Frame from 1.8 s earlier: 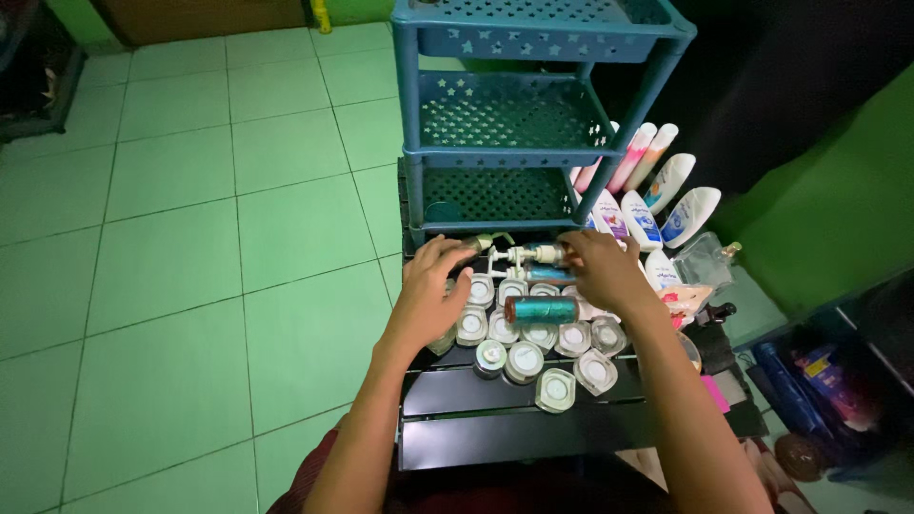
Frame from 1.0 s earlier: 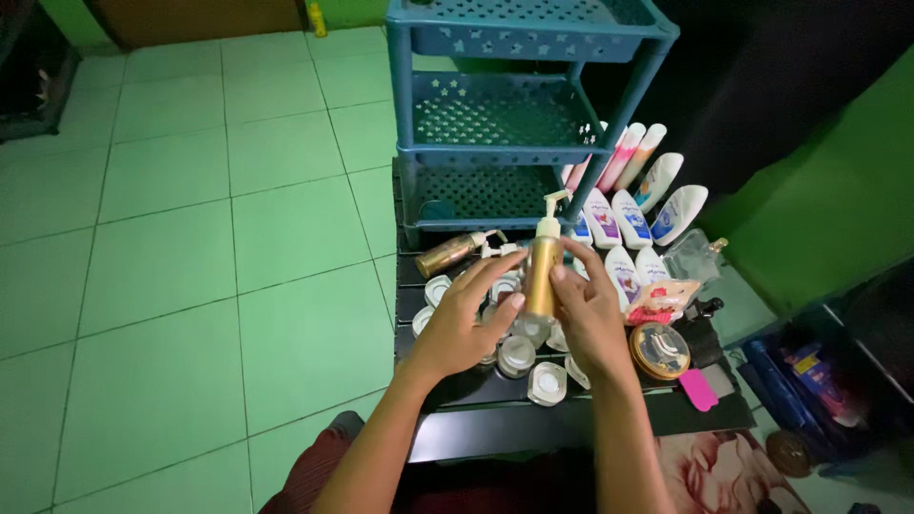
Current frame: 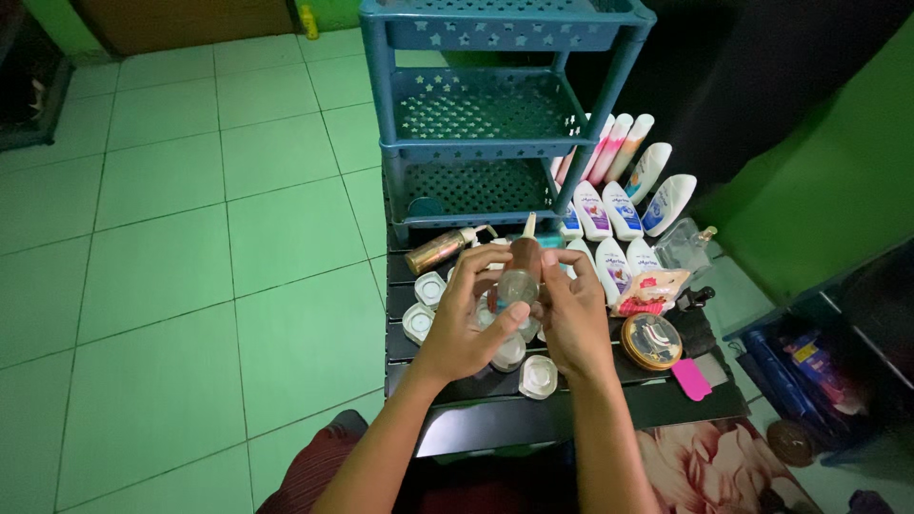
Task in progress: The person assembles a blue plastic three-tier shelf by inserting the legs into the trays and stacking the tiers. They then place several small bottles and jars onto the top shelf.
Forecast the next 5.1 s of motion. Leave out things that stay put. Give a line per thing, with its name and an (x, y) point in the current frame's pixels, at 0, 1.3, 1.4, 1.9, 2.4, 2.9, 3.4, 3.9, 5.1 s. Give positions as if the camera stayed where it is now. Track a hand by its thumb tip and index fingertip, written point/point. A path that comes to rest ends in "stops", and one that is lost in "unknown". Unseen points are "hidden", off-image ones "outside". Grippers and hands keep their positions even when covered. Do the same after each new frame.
gold pump bottle with cream pump: (521, 271) (540, 264) (540, 264) (538, 253) (538, 254) (521, 256) (503, 238) (496, 184) outside
left hand: (523, 310)/(507, 256) (536, 318)/(537, 267) (536, 317)/(536, 265) (518, 306)/(521, 261) (513, 303)/(519, 274) (487, 296)/(492, 276) (464, 266)/(461, 261) (424, 188)/(425, 177) outside
right hand: (552, 256)/(543, 257) (571, 251)/(544, 241) (569, 251)/(542, 243) (550, 262)/(558, 236) (543, 277)/(546, 240) (514, 274)/(522, 244) (497, 259)/(506, 225) (489, 207)/(501, 175) outside

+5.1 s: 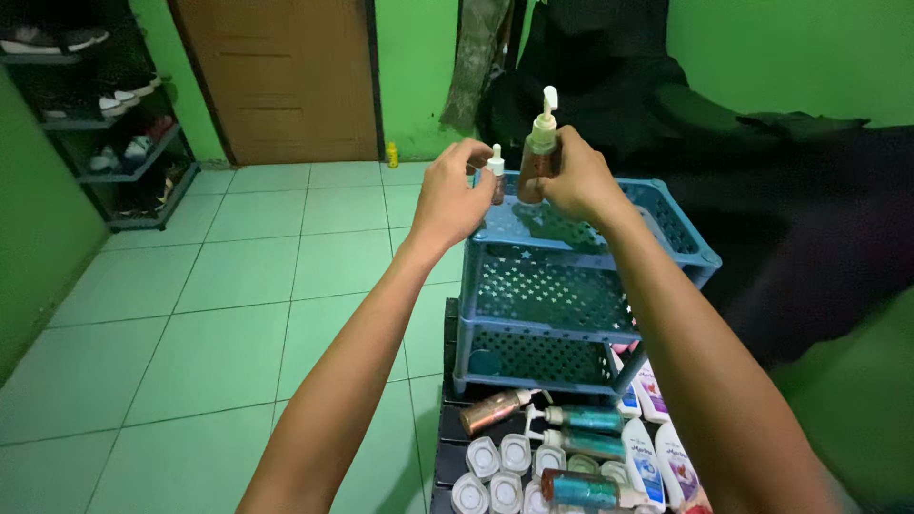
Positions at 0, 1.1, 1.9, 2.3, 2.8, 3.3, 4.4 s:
gold pump bottle with cream pump: (537, 163) (527, 170) (528, 169) (527, 167) (523, 175) stops
left hand: (489, 169)/(488, 154) (498, 192)/(488, 161) (503, 193)/(488, 163) (501, 187)/(487, 164) (479, 178)/(471, 169) (460, 259)/(457, 248) (488, 432)/(474, 408)
right hand: (533, 189)/(550, 149) (520, 164)/(555, 126) (524, 189)/(542, 162) (527, 196)/(542, 162) (537, 193)/(553, 160) (577, 244)/(594, 212) (636, 474)/(641, 454)

